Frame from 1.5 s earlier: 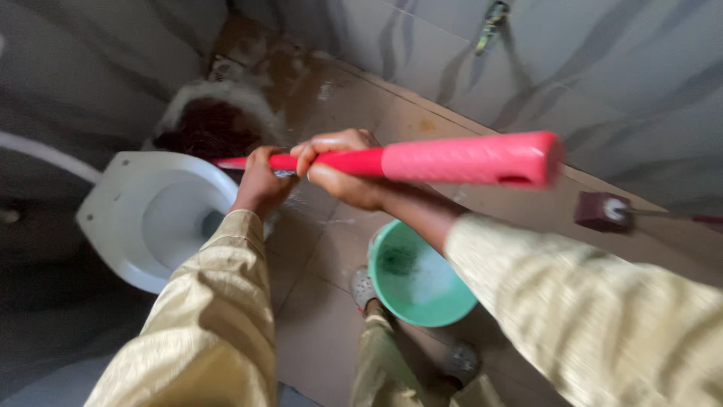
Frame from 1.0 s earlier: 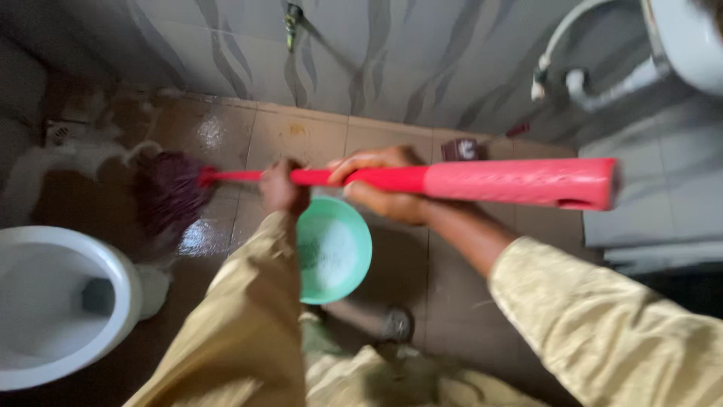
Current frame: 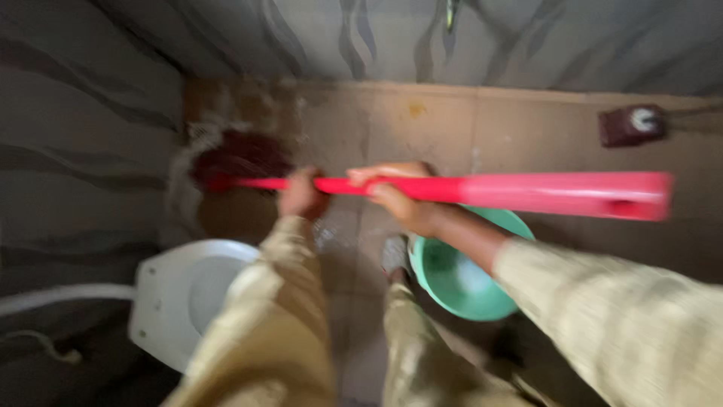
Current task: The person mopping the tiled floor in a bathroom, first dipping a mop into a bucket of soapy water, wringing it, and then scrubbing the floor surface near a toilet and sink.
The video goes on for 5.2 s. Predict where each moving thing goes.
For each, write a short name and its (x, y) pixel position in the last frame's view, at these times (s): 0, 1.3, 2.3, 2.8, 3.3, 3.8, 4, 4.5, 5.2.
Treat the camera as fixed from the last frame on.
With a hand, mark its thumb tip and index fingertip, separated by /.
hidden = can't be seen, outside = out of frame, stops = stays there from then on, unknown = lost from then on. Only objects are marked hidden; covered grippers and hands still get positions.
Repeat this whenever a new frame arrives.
red-handled string mop: (333, 185) (704, 221) (334, 127) (389, 158) (304, 212) (284, 143) (352, 169) (512, 232) (527, 334)
left hand: (328, 185)/(322, 177) (663, 215)/(657, 208) (322, 134)/(319, 128) (369, 162)/(377, 157) (295, 218)/(296, 211) (268, 141)/(263, 131) (333, 150)/(328, 140) (462, 219)/(460, 199) (457, 327)/(454, 329)
right hand: (377, 187)/(361, 185) outside (372, 117)/(354, 118) (459, 140)/(435, 141) (338, 210)/(324, 207) (320, 129)/(305, 125) (419, 184)/(407, 175) (652, 264)/(630, 257) (651, 351)/(652, 359)

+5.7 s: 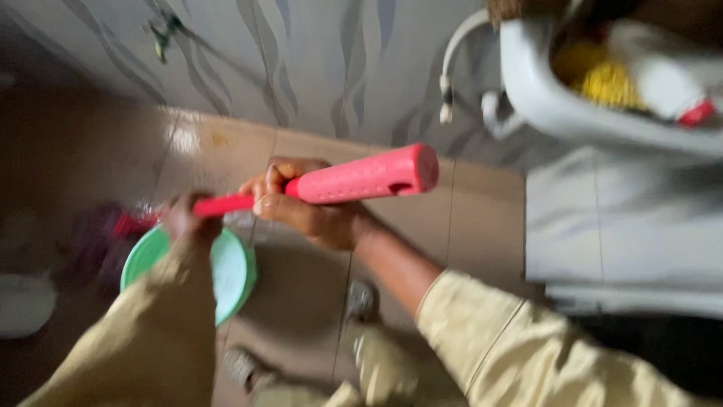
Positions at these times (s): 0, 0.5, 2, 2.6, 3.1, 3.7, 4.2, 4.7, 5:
red-handled string mop: (228, 205) (262, 169) (230, 189) (194, 219) (69, 214) outside outside outside outside
left hand: (218, 209)/(211, 199) (271, 173)/(259, 169) (225, 190)/(215, 180) (205, 216)/(200, 211) (118, 217)/(114, 211) (25, 231)/outside (53, 206)/(35, 198) outside (9, 226)/outside
right hand: (260, 204)/(279, 209) (317, 137)/(321, 170) (277, 154)/(249, 175) (226, 261)/(214, 252) (77, 237)/(94, 232) (11, 175)/(13, 174) (44, 112)/(57, 109) outside (9, 137)/(15, 141)

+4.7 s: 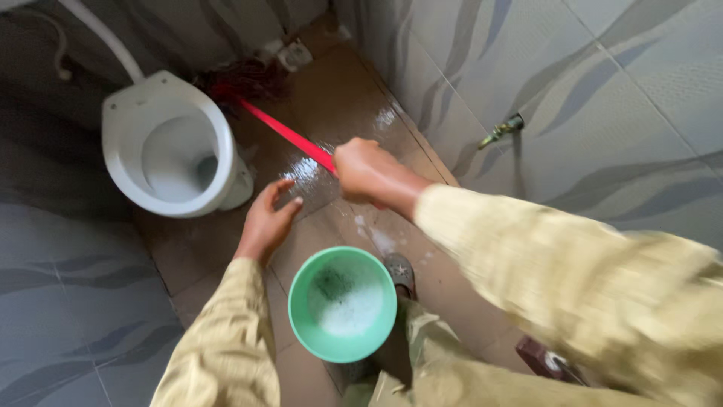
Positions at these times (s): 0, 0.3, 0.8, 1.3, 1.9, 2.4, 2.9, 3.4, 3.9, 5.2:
red-handled string mop: (303, 144) (322, 162) (311, 143) (291, 188) (227, 257) (324, 231) (396, 222) (398, 227) (347, 275) (503, 178)
left hand: (299, 199)/(290, 179) (305, 208)/(298, 189) (321, 194)/(314, 176) (314, 231)/(293, 202) (255, 253)/(243, 254) (390, 275)/(374, 248) (378, 223)/(397, 188) (405, 232)/(396, 216) (349, 293)/(341, 279) (463, 187)/(461, 169)
right hand: (357, 182)/(352, 183) (385, 212)/(383, 211) (374, 183)/(370, 184) (338, 248)/(325, 224) outside/(225, 357) (338, 256)/(340, 231) (402, 207)/(397, 220) (435, 211)/(429, 235) (362, 253)/(361, 269) (595, 132)/(596, 153)

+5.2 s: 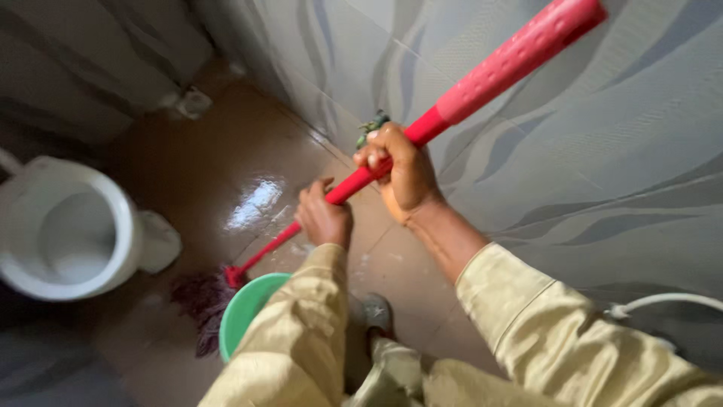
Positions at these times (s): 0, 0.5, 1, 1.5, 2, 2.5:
red-handled string mop: (348, 188) (390, 211) (361, 356) outside outside outside
left hand: (337, 203)/(330, 187) (377, 208)/(383, 198) (353, 319)/(359, 312) outside outside outside
right hand: (376, 133)/(386, 149) (432, 216)/(431, 231) outside outside outside outside

